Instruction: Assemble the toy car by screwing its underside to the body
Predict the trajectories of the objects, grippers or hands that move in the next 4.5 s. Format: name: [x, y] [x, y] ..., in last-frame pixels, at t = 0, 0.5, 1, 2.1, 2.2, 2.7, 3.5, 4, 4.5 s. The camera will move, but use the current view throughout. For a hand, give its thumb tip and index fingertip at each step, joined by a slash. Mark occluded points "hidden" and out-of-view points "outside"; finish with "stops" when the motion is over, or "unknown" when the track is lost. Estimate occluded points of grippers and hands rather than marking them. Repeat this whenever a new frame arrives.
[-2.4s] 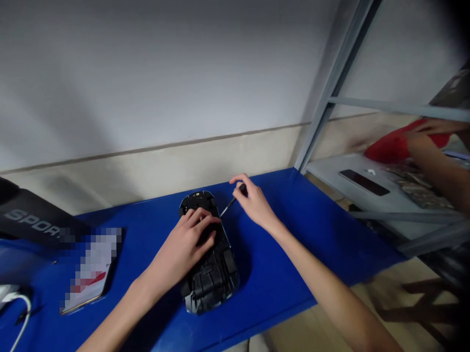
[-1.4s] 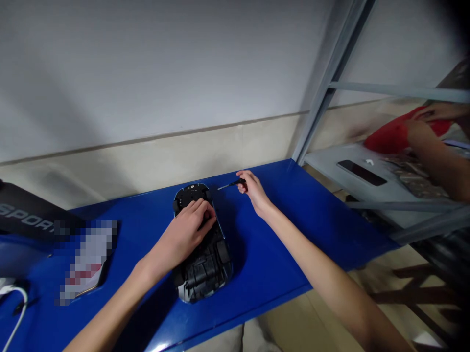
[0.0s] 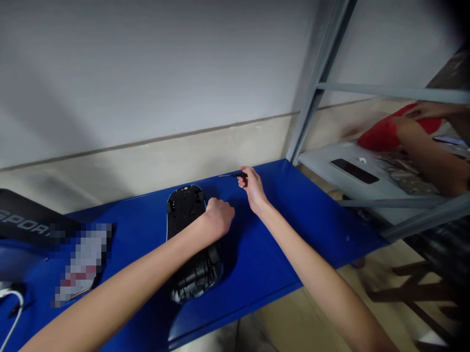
small black-handled screwdriver: [234, 175] [235, 174] [236, 174] [237, 183] [233, 195] [226, 219] stops
left hand: [222, 226]/[227, 222] [223, 226]/[228, 223] [221, 224]/[225, 225] [155, 227]/[158, 226] [156, 232]/[160, 231] [163, 218]/[166, 214] [165, 213]/[170, 205] stops
right hand: [244, 170]/[242, 170] [244, 170]/[243, 170] [244, 169]/[243, 170] [239, 173]/[238, 176] [230, 183]/[229, 186] [219, 208]/[221, 205] [221, 197]/[223, 200] [222, 196]/[222, 199] [195, 192]/[199, 189]

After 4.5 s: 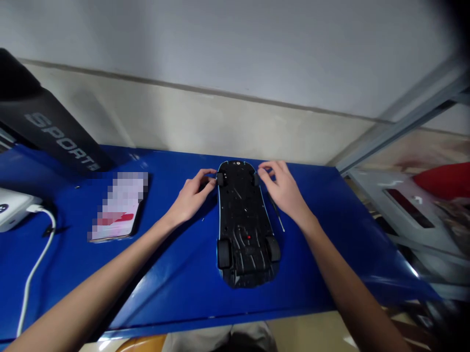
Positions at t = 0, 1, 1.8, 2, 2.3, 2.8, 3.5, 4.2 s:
black toy car underside with wheels: [245, 223] [252, 228] [255, 229] [252, 228] [255, 229] [254, 228] [254, 231] [285, 218]
left hand: [216, 180]/[218, 172] [225, 190]/[223, 166] stops
right hand: [259, 171]/[257, 168] [223, 170]/[236, 147] [239, 202]/[243, 168] [246, 195]/[250, 166] [229, 204]/[231, 168] [230, 203]/[230, 186] [227, 208]/[227, 188] [275, 187]/[263, 172]

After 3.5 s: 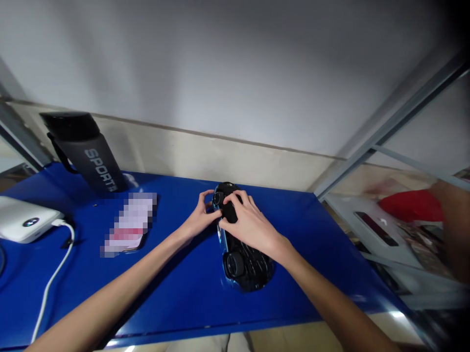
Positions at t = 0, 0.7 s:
black toy car underside with wheels: [246, 240] [267, 227]
right hand: [225, 221]/[225, 206] [260, 204]/[252, 194]

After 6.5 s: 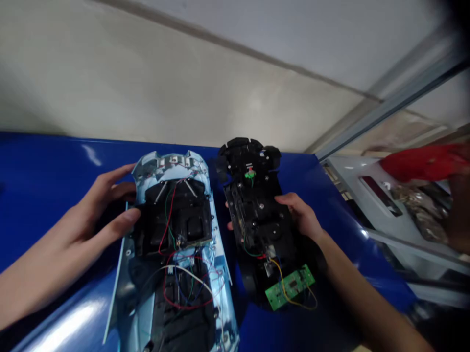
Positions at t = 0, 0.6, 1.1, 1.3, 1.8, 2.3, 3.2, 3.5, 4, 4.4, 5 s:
black toy car underside with wheels: [263, 221] [261, 221] [262, 224] [262, 225] [262, 229] [283, 278] [147, 328] [161, 307] [171, 290] [178, 270] [176, 272]
light blue toy car body: [176, 256] [177, 243] [177, 247] [178, 252] [180, 270] [168, 281] [163, 282] [163, 283] [169, 295] [177, 273] [176, 275]
left hand: [141, 206]/[136, 168] [140, 203]/[135, 164] [139, 204]/[135, 166] [142, 210]/[138, 170] [137, 214]/[138, 166] [108, 215]/[125, 163] [99, 217]/[119, 162] [87, 212]/[120, 162] [87, 229]/[126, 165] [115, 217]/[136, 170] [123, 210]/[139, 170]
right hand: [273, 197]/[262, 207] [274, 203]/[268, 218] [274, 202]/[254, 216] unknown

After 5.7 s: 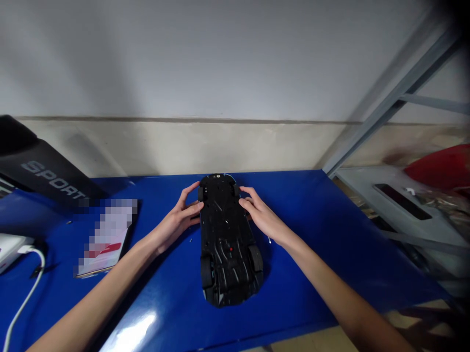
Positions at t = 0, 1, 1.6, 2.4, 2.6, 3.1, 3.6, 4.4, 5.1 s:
small black-handled screwdriver: [268, 237] [268, 237] [268, 237] [268, 237] [268, 237] [261, 230] [256, 213] [261, 219] [266, 216]
tiny screw: hidden hidden hidden hidden hidden hidden [190, 229] [195, 218] [207, 220]
left hand: [203, 202]/[201, 182] [201, 201]/[200, 182] [203, 203]/[201, 181] [205, 201]/[203, 182] [206, 203]/[203, 182] [203, 200]/[203, 186] [189, 230]/[193, 228] [195, 218]/[196, 218] [203, 224]/[210, 220]
right hand: [242, 198]/[238, 189] [242, 197]/[238, 179] [241, 197]/[240, 180] [257, 197]/[254, 191] [257, 206]/[252, 199] [254, 203]/[251, 207] [255, 193]/[251, 199] [260, 190]/[254, 196] [262, 188]/[255, 193]

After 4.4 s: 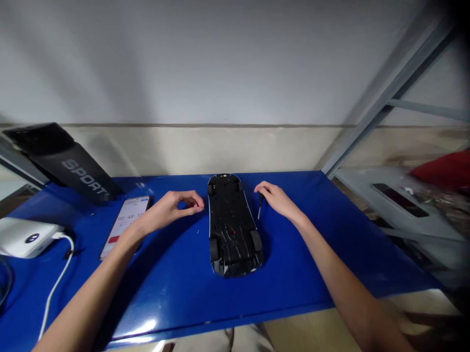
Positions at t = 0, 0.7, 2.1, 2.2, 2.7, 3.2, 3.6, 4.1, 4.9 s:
small black-handled screwdriver: [260, 203] [262, 201] [264, 186] [263, 180] [214, 175] [214, 184] [215, 185] [211, 188] [211, 189]
tiny screw: [203, 209] [214, 210] hidden hidden hidden hidden hidden hidden hidden
left hand: [203, 209]/[204, 209] [211, 213]/[217, 211] [212, 214]/[215, 187] [212, 221]/[213, 184] [214, 223]/[211, 184] [214, 223]/[215, 191] unknown
right hand: [261, 187]/[255, 193] [263, 185]/[257, 190] [272, 171]/[266, 177] [275, 166]/[267, 173] [207, 176]/[209, 185] [206, 186]/[208, 191] [208, 187]/[210, 192] [206, 190]/[201, 192] [206, 191]/[202, 190]

